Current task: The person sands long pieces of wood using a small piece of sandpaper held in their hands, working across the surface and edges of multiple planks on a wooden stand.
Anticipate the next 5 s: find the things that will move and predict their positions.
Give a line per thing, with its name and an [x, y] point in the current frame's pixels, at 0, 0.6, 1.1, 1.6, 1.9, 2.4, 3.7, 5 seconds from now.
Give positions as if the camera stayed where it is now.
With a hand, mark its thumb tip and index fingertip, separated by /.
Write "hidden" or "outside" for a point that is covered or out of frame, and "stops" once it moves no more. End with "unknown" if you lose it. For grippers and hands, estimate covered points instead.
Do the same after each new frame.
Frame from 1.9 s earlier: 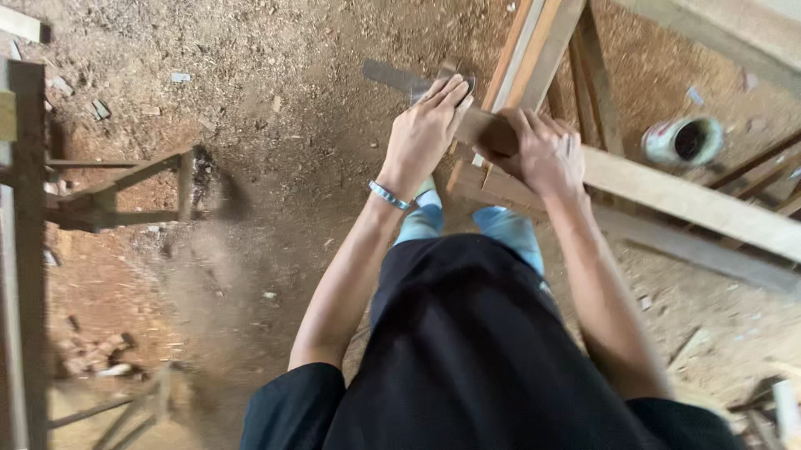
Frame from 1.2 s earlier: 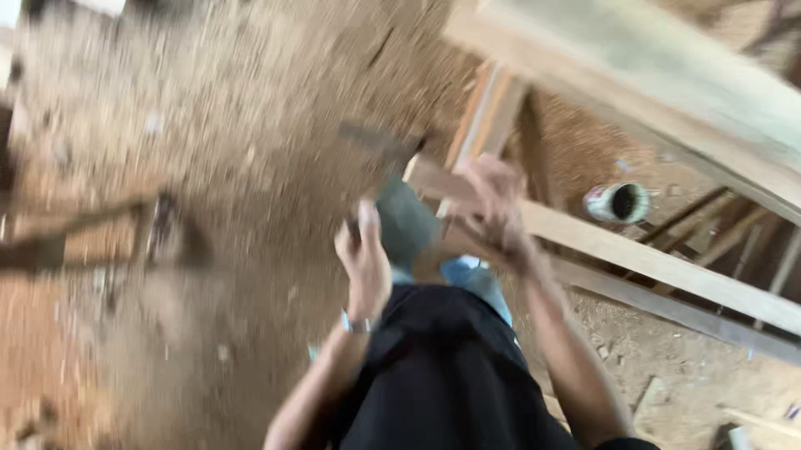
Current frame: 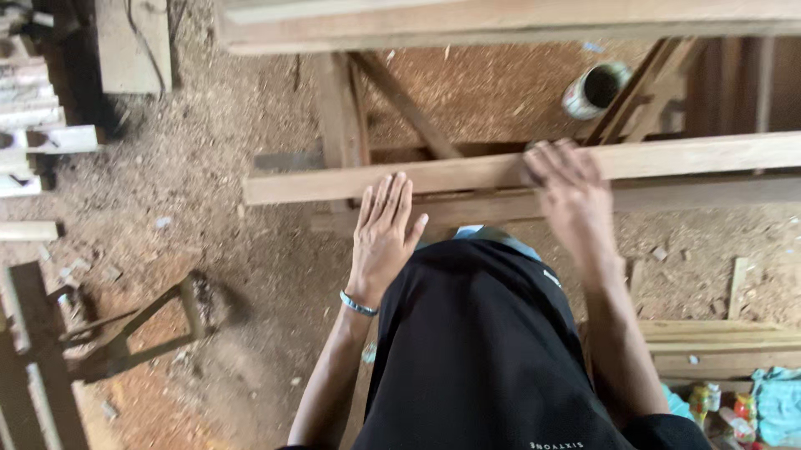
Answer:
small dark sandpaper piece: [546, 164] [464, 175] [333, 196] [324, 186] [327, 170] [430, 154] [366, 169] [432, 161]
long narrow pale wooden plank: [569, 164] [569, 164] [502, 181] [476, 170] [518, 166] [509, 173] [459, 174] [453, 154]
left hand: [425, 216]/[408, 178] [366, 216]/[349, 190] [270, 177]/[267, 164] [270, 173]/[274, 172] [300, 159]/[306, 156] [291, 149]/[301, 156] [282, 211]/[256, 173] [262, 203]/[234, 155]
right hand: [532, 173]/[530, 152] [440, 209]/[448, 158] [312, 225]/[316, 180] [309, 201]/[316, 164] [305, 178]/[317, 142] [405, 154]/[425, 120] [332, 167]/[351, 135] [408, 136]/[430, 111]

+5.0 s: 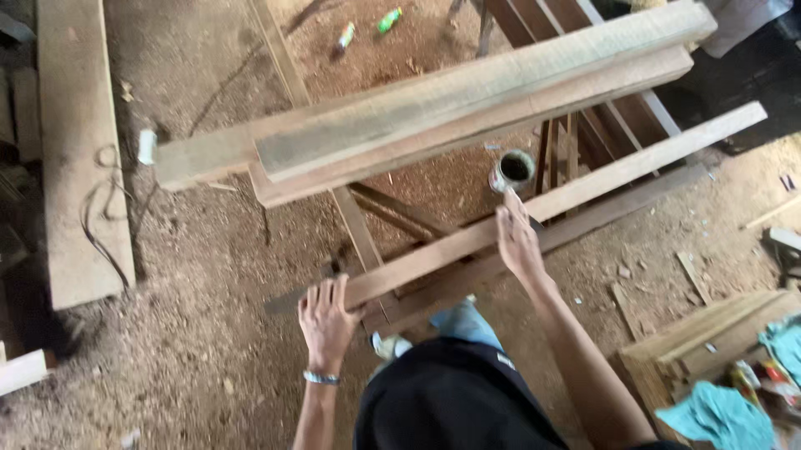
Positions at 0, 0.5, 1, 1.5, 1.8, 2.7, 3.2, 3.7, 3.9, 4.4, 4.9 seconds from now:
small dark sandpaper piece: [518, 222] [435, 244] [448, 238] [574, 212] [460, 245] [476, 229] [608, 196] [590, 199] [603, 194] [584, 192] [576, 198]
long narrow pale wooden plank: [532, 212] [544, 209] [533, 215] [548, 225] [550, 227] [540, 221] [560, 221] [594, 196] [585, 191] stops
left hand: [370, 306]/[342, 268] [379, 293]/[348, 269] [393, 303]/[360, 279] [418, 297]/[380, 273] [418, 296]/[382, 275] [397, 313]/[358, 290] [408, 311]/[369, 283] [552, 257]/[529, 226] [606, 234]/[596, 199] [590, 220]/[591, 192] [599, 208]/[586, 180]
right hand: [494, 208]/[502, 186] [446, 243]/[432, 228] [429, 250]/[434, 228] [544, 203]/[545, 180] [442, 260]/[437, 228] [452, 243]/[458, 211] [577, 205]/[589, 173] [571, 201]/[572, 169] [617, 175]/[589, 157] [689, 150]/[641, 138] [704, 141]/[652, 122]

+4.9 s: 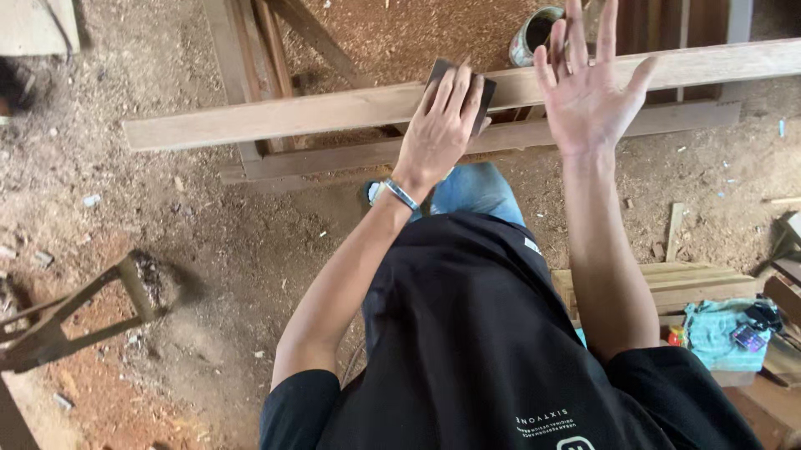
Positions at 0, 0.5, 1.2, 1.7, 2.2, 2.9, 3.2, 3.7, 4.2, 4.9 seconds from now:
small dark sandpaper piece: [459, 95] [467, 87] [435, 68] [375, 84] [434, 81] [508, 81] [432, 113] [477, 79] [516, 83] [414, 96]
long narrow pale wooden plank: [482, 93] [482, 93] [516, 77] [511, 76] [522, 68] [529, 75] [531, 74] [524, 68] [525, 73] [488, 83]
left hand: [484, 118]/[478, 72] [491, 110]/[488, 73] [463, 74]/[444, 50] [418, 86]/[394, 62] [462, 100]/[449, 68] [519, 109]/[508, 75] [454, 121]/[427, 101] [492, 108]/[498, 81] [517, 110]/[532, 78] [447, 110]/[438, 82]
right hand: [663, 58]/[613, 4] [601, 19]/[589, 18] [555, 28]/[554, 39] [554, 28]/[553, 45] [564, 11]/[545, 37] [562, 13]/[543, 39] [553, 14]/[537, 37] [555, 7]/[530, 38] [559, 5]/[534, 38] [551, 2]/[528, 40]

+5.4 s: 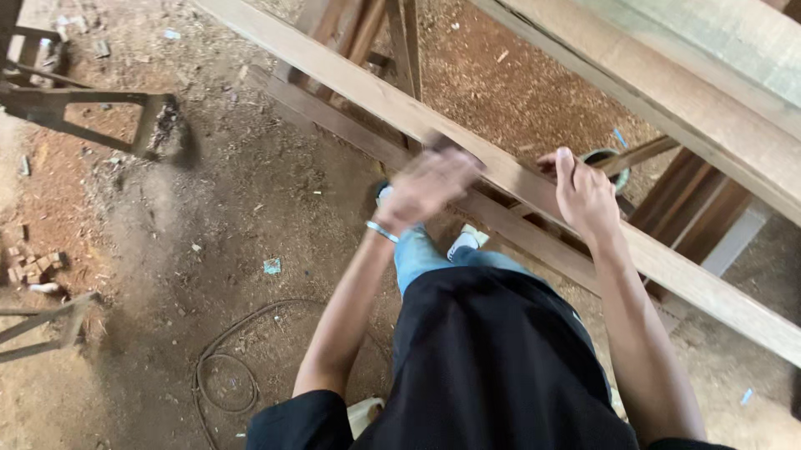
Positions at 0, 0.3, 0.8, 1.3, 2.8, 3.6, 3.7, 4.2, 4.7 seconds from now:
small dark sandpaper piece: [453, 155] [500, 182] [489, 173] [474, 168] [436, 152] [394, 119] [395, 119] [401, 128] [389, 135]
left hand: [458, 184]/[472, 161] [494, 207]/[513, 187] [499, 202]/[514, 180] [485, 191]/[485, 162] [463, 171]/[459, 145] [413, 140]/[412, 114] [414, 141]/[412, 115] [417, 149]/[413, 121] [405, 164]/[403, 135]
right hand: [560, 161]/[545, 162] [556, 156]/[539, 162] [559, 155]/[543, 159] [566, 151]/[543, 160] [560, 147]/[538, 160] [545, 153]/[532, 162] [509, 175]/[501, 176] [404, 249]/[394, 250] [291, 272]/[283, 270]

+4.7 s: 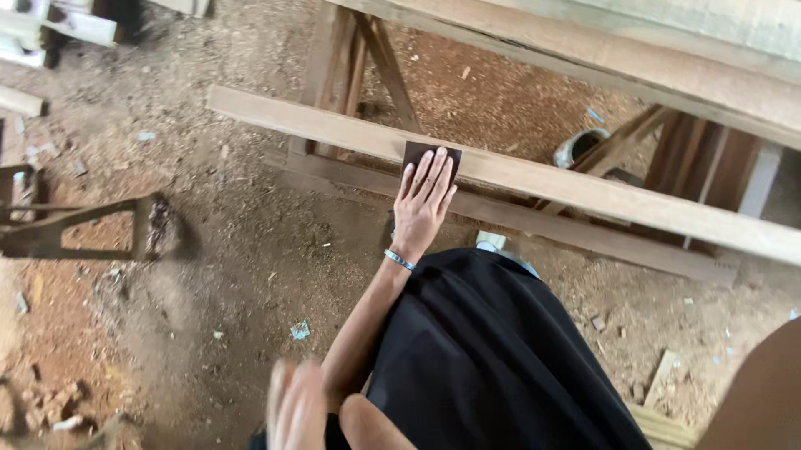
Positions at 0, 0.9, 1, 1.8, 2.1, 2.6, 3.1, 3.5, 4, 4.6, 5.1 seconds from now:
small dark sandpaper piece: [432, 164] [401, 156] [357, 136] [333, 137] [456, 171] [353, 145] [523, 189] [530, 192] [515, 208] [503, 166] [507, 163]
long narrow pale wooden plank: [507, 172] [534, 187] [530, 181] [529, 190] [526, 184] [533, 191] [548, 188] [563, 195] [544, 212] [521, 183] [530, 200]
left hand: [452, 188]/[448, 160] [403, 175]/[421, 154] [358, 158]/[374, 140] [361, 152]/[362, 136] [466, 188]/[472, 169] [390, 149]/[379, 130] [547, 205]/[543, 177] [554, 223]/[547, 192] [519, 247]/[525, 223] [447, 178]/[444, 132] [439, 178]/[451, 130]
right hand: [422, 318]/[408, 318] [593, 149]/[581, 163] [593, 151]/[579, 165] [574, 156]/[566, 173] [568, 156]/[567, 174] [559, 158]/[559, 183] [566, 175]/[561, 167] [570, 181]/[566, 167] [550, 186]/[551, 167] [479, 168]/[498, 135] [477, 167]/[500, 133]

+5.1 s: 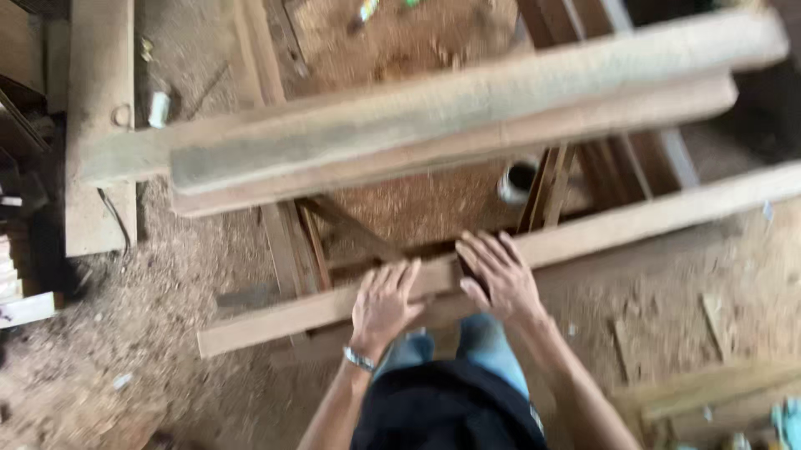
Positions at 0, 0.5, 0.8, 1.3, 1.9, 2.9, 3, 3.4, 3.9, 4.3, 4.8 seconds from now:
small dark sandpaper piece: [481, 261] [480, 266] [482, 258] [485, 273] [553, 242] [454, 262] [482, 274] [459, 272] [520, 233] [469, 260] [463, 270]
long narrow pale wooden plank: [513, 254] [499, 247] [500, 245] [514, 251] [506, 257] [519, 246] [505, 261] [500, 253] [514, 254] [479, 258] [495, 274]
left hand: [430, 299]/[415, 255] [426, 296]/[410, 250] [426, 295]/[411, 252] [438, 290]/[423, 248] [440, 292]/[418, 258] [416, 291]/[411, 262] [426, 299]/[410, 261] [413, 285]/[408, 264] [423, 288]/[411, 258] [412, 282]/[406, 255] [415, 285]/[414, 267]
right hand: [458, 279]/[458, 240] [459, 286]/[465, 243] [452, 279]/[462, 244] [476, 289]/[471, 252] [525, 256]/[532, 229] [437, 285]/[439, 251] [462, 281]/[468, 249] [442, 287]/[450, 253] [490, 242]/[491, 220] [450, 278]/[449, 245] [442, 274]/[449, 242]

